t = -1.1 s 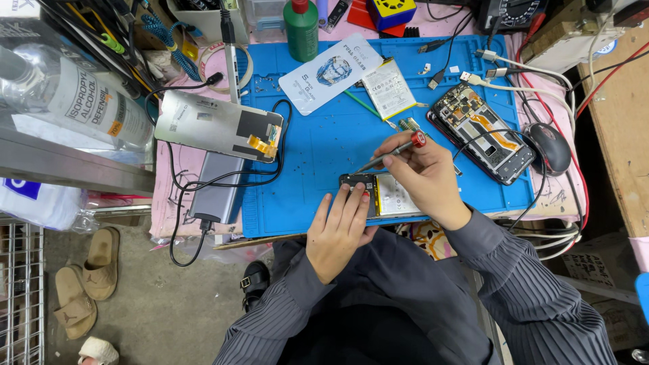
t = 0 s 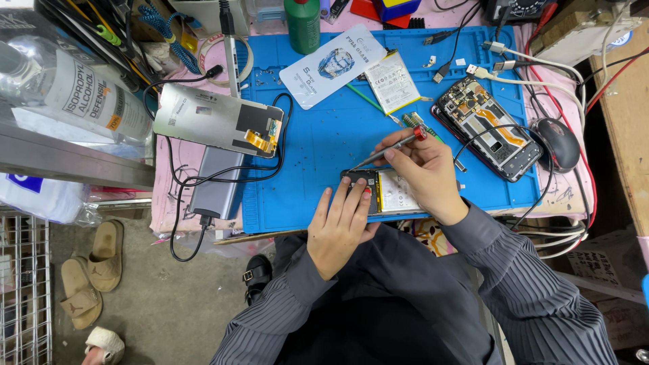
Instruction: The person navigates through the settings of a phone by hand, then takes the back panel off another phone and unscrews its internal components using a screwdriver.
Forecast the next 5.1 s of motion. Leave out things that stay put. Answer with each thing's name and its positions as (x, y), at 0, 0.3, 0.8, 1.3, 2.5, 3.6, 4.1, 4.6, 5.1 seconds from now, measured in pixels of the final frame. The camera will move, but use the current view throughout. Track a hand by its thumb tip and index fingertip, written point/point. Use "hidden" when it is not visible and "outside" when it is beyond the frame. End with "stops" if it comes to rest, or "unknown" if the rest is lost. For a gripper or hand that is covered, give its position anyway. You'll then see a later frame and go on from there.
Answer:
red-capped precision screwdriver: (390, 149) (389, 151) (393, 152) (390, 153) (384, 149) (368, 156) (353, 155) (360, 152) (354, 140)
right hand: (390, 153)/(386, 144) (389, 155)/(383, 146) (388, 161)/(386, 149) (384, 162)/(381, 151) (383, 155)/(380, 145) (367, 165)/(361, 149) (356, 158)/(363, 139) (338, 157)/(356, 129) (354, 160)/(360, 126)

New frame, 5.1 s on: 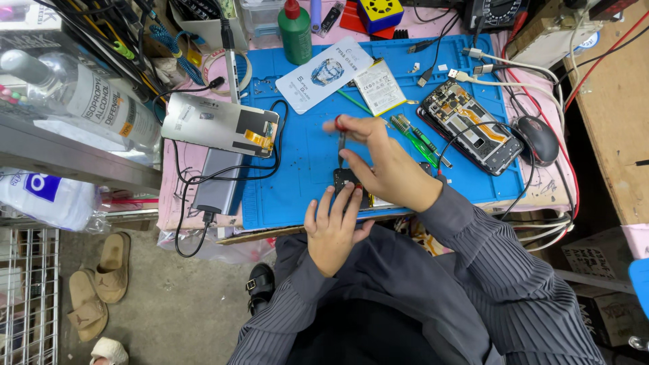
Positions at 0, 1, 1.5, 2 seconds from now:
red-capped precision screwdriver: (342, 141) (340, 151) (380, 105) (402, 146)
left hand: (369, 213)/(356, 188) (369, 215)/(354, 187) (378, 225)/(355, 185) (284, 295)/(271, 262)
right hand: (345, 163)/(347, 130) (340, 160)/(342, 136) (382, 119)/(377, 71) (512, 240)/(541, 187)

